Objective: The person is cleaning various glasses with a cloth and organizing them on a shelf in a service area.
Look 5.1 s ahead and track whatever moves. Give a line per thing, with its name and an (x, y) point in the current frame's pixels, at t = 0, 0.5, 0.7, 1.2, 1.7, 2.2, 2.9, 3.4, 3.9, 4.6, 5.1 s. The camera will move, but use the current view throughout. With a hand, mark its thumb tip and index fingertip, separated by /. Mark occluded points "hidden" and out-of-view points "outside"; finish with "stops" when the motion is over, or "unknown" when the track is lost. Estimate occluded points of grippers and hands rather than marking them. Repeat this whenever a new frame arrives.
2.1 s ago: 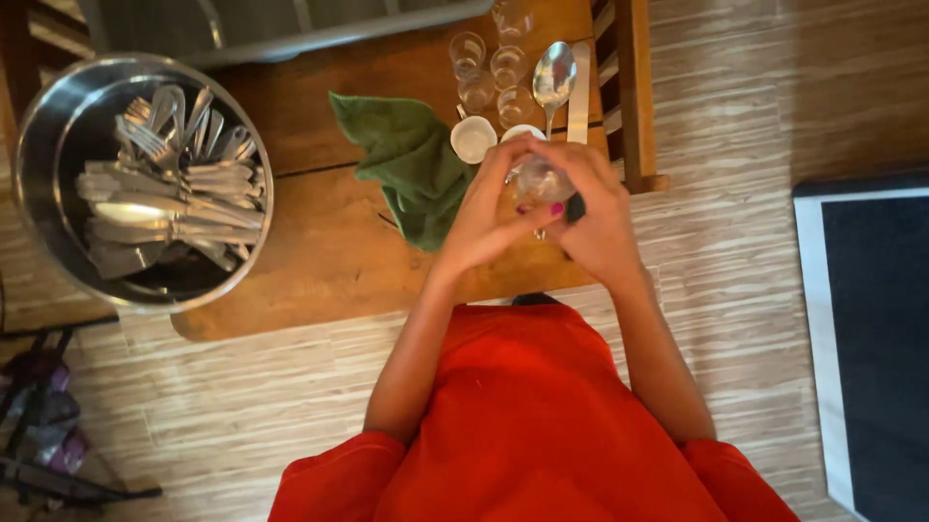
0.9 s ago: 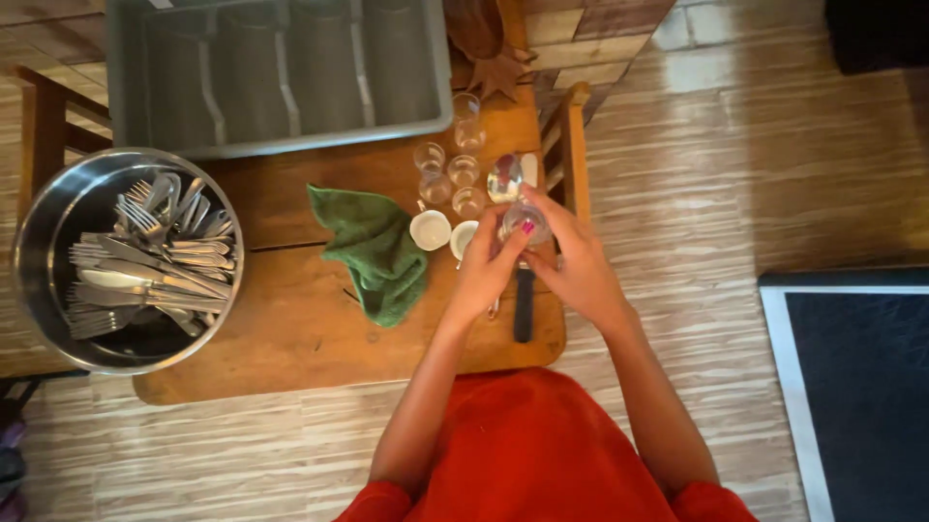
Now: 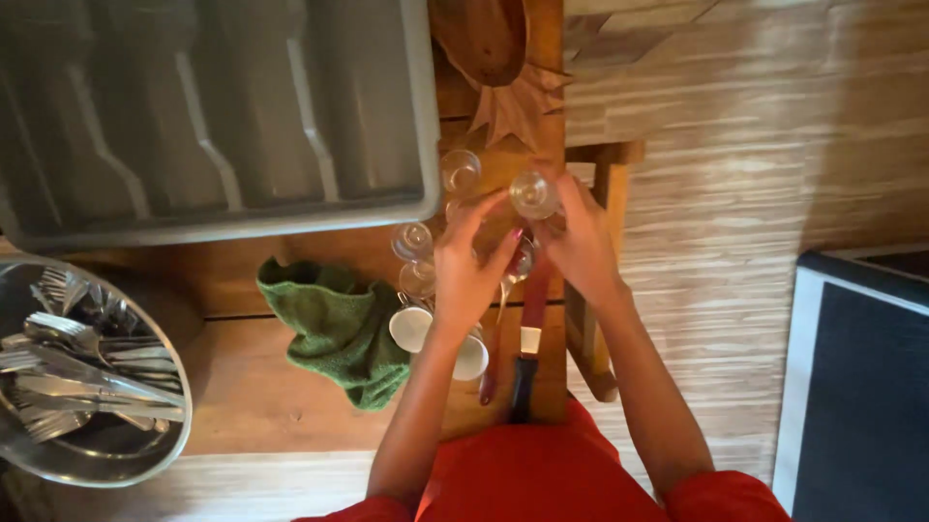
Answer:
stack of clear shot glasses: (534, 196) (513, 180) (511, 175) (511, 173) (504, 164) stops
shot glass with yellow label: (460, 171) (460, 171) (460, 171) (460, 171) (460, 171) (460, 171) (460, 171) (474, 202) (469, 243) (372, 328) (287, 299)
shot glass with red and white label: (459, 212) (459, 212) (459, 212) (459, 212) (459, 212) (459, 212) (466, 226) (474, 243) (472, 299) (376, 394) (323, 304)
left hand: (514, 234)/(500, 191) (499, 224)/(497, 190) (498, 220)/(496, 185) (481, 223)/(478, 204) (479, 230)/(475, 207) (454, 245)/(449, 224) (453, 242)/(449, 225) (461, 270)/(455, 238) (493, 302)/(440, 231) (389, 340)/(378, 296) (288, 307)/(270, 272)
right hand: (527, 216)/(539, 167) (516, 202)/(516, 146) (508, 202)/(513, 142) (511, 205)/(525, 145) (507, 206)/(532, 150) (473, 221)/(469, 191) (482, 224)/(469, 209) (492, 237)/(479, 224) (480, 285)/(474, 273) (384, 374)/(376, 366) (317, 294)/(322, 286)

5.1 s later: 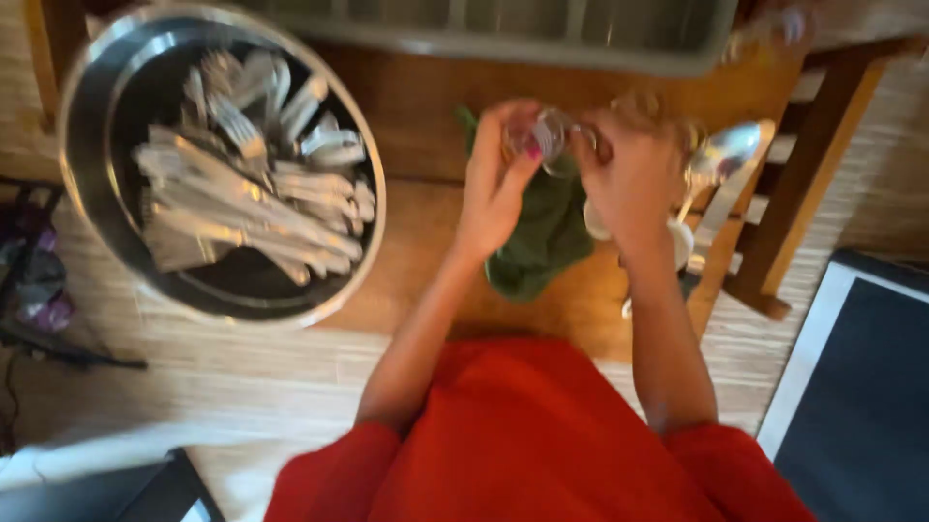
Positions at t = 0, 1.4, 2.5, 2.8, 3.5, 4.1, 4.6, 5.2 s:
shot glass with yellow label: (528, 138) (466, 172) (486, 216) (506, 221) (504, 229) (509, 254) (507, 222) (505, 247)
shot glass with red and white label: (578, 146) (567, 86) stops
green cloth: (540, 225) (517, 220) (516, 255) (526, 252) (535, 261) (537, 262) (532, 252) (522, 259)
left hand: (536, 144)/(527, 98) (493, 188)/(460, 142) (506, 239)/(481, 174) (508, 243)/(518, 192) (524, 247)/(506, 182) (527, 263)/(520, 206) (527, 247)/(515, 200) (510, 264)/(506, 201)
right hand: (576, 133)/(583, 124) (524, 179)/(531, 163) (523, 258)/(504, 239) (519, 233)/(525, 212) (529, 233)/(526, 212) (523, 239)/(532, 225) (526, 217)/(543, 190) (528, 243)/(520, 210)

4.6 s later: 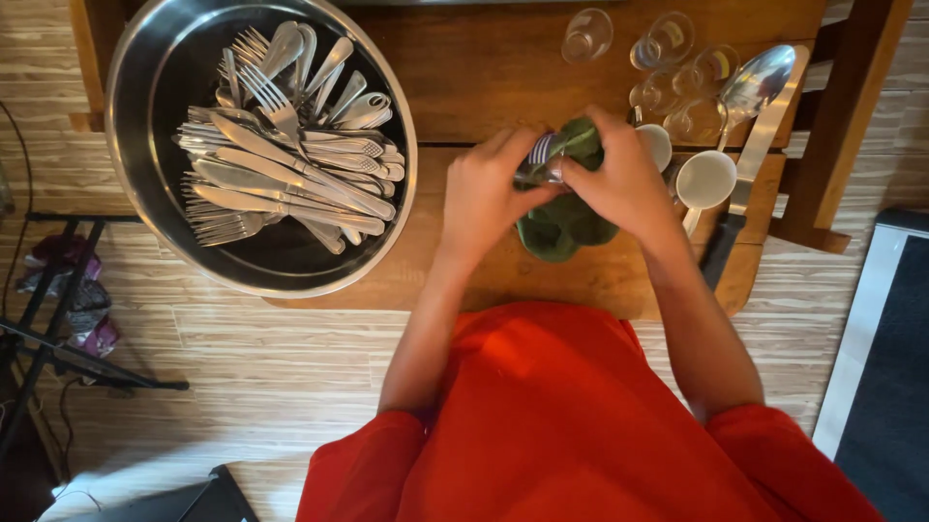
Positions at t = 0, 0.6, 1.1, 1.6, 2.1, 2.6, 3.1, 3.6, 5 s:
shot glass with yellow label: (540, 161) (540, 187) (538, 167) (535, 164) (533, 148) hidden hidden hidden (506, 101)
green cloth: (566, 200) (557, 202) (563, 188) (560, 177) (557, 160) (558, 150) (535, 150) (539, 147) (551, 170)
left hand: (561, 192)/(546, 142) (545, 212)/(537, 143) (558, 185)/(546, 117) (559, 207)/(541, 134) (552, 160)/(535, 91) (558, 185)/(539, 102) (541, 175)/(523, 105) (551, 179)/(535, 86) (541, 120)/(516, 60)
right hand: (557, 165)/(571, 137) (562, 188)/(552, 149) (547, 165)/(557, 133) (553, 165)/(546, 114) (547, 147)/(558, 87) (553, 141)/(553, 57) (523, 150)/(528, 38) (532, 161)/(537, 81) (577, 143)/(570, 95)

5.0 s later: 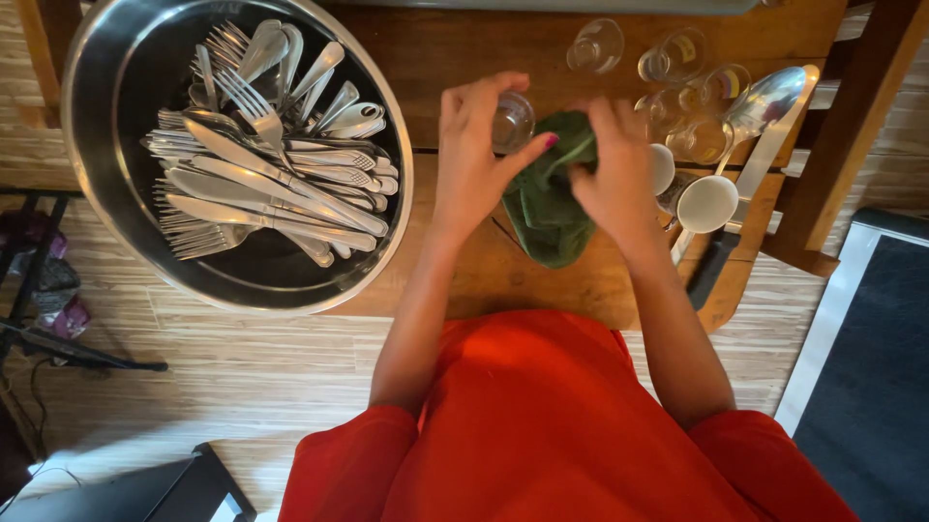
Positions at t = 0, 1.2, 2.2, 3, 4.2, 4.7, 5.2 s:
shot glass with yellow label: (509, 122) (511, 81) stops
shot glass with red and white label: (595, 46) (595, 46) (587, 67) (539, 163) (535, 178) (542, 175) (549, 172)
green cloth: (552, 188) (548, 170) (578, 157) (590, 236) (553, 198) (548, 201) (573, 184)
left hand: (546, 141)/(522, 78) (512, 115)/(511, 45) (574, 117)/(575, 33) (556, 198)/(556, 133) (560, 203)/(554, 144) (542, 220)/(535, 173) (556, 201)/(558, 100)
right hand: (580, 161)/(576, 112) (570, 138)/(548, 81) (600, 128)/(600, 81) (617, 221)/(608, 178) (542, 165)/(563, 114) (550, 180)/(555, 141) (551, 167)/(596, 113)

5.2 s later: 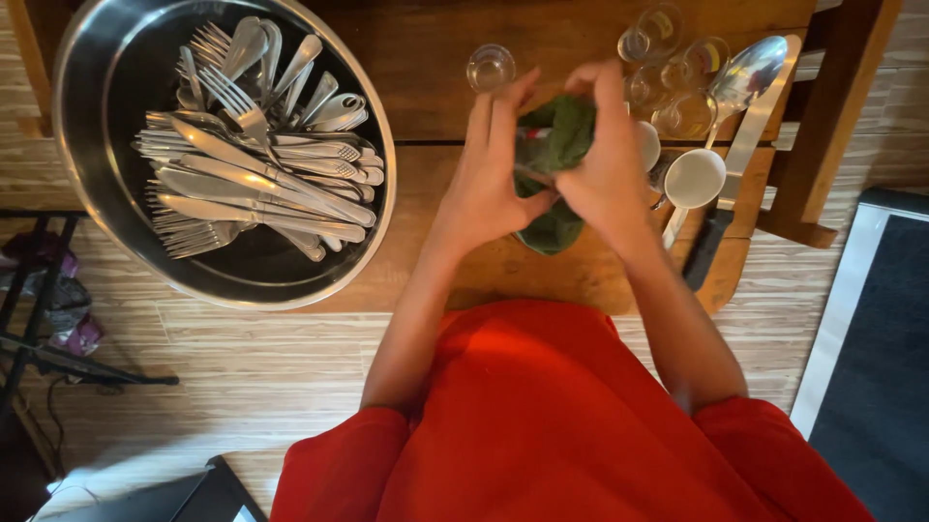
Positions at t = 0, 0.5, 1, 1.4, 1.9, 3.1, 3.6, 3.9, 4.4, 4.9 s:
shot glass with red and white label: (533, 149) (535, 150) (534, 152) (533, 155) (532, 157) (490, 101) (503, 125) (501, 125) (502, 64) (494, 62)
green cloth: (557, 160) (560, 144) (546, 157) (555, 137) (552, 148) (563, 134) (546, 142) stops
left hand: (543, 179)/(535, 73) (555, 170)/(531, 104) (551, 187)/(528, 101) (525, 146)/(537, 67) (548, 174)/(531, 91) (502, 124)/(484, 73) (520, 136)/(505, 95) (519, 142)/(487, 84) (491, 112)/(464, 33) (495, 102)/(475, 35)
right hand: (536, 146)/(577, 88) (534, 149)/(568, 82) (532, 157)/(544, 79) (524, 129)/(575, 72) (529, 130)/(553, 69) (580, 104)/(629, 27) (567, 151)/(542, 73) (507, 155)/(488, 79) (501, 98)/(511, 20) (492, 91)/(487, 13)

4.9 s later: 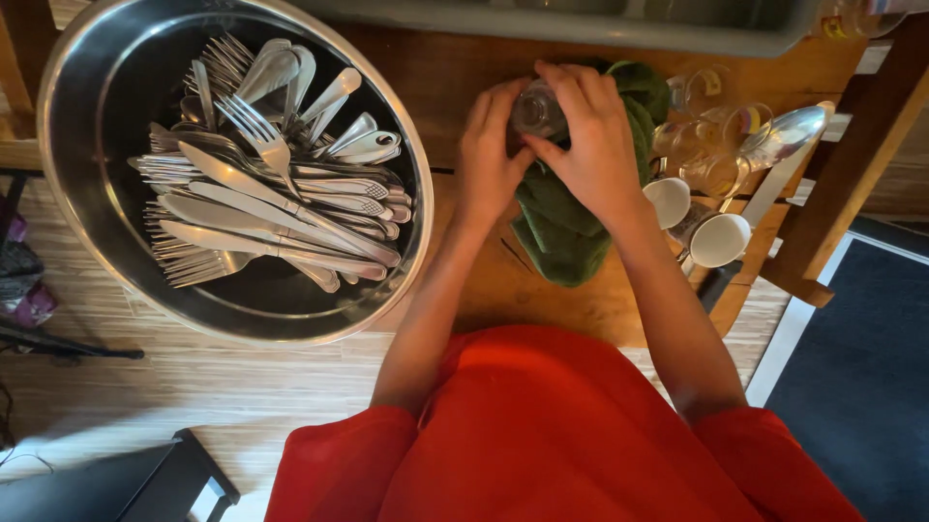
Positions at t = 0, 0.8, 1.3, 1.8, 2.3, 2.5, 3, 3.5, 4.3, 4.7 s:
shot glass with yellow label: (534, 116) (542, 122) (532, 125) (612, 199) (774, 213) (856, 172) (888, 66) (848, 58) (851, 39) (851, 39)
shot glass with red and white label: (537, 109) (545, 117) (535, 118) (618, 194) (790, 208) (871, 166) (894, 59) (851, 51) (852, 34) (852, 34)
left hand: (530, 145)/(522, 80) (541, 159)/(528, 79) (529, 140)/(516, 83) (596, 217)/(612, 151) (728, 229)/(779, 160) (801, 194)/(866, 120) (810, 109)/(872, 23) (772, 108)/(830, 29) (787, 85)/(836, 14) (794, 75)/outside
right hand: (532, 139)/(541, 65) (575, 164)/(589, 112) (543, 167)/(556, 92) (617, 222)/(639, 150) (764, 241)/(828, 169) (836, 205)/(914, 134) (851, 109)/outside (808, 105)/(876, 29) (852, 72)/(890, 16) (852, 53)/(863, 20)

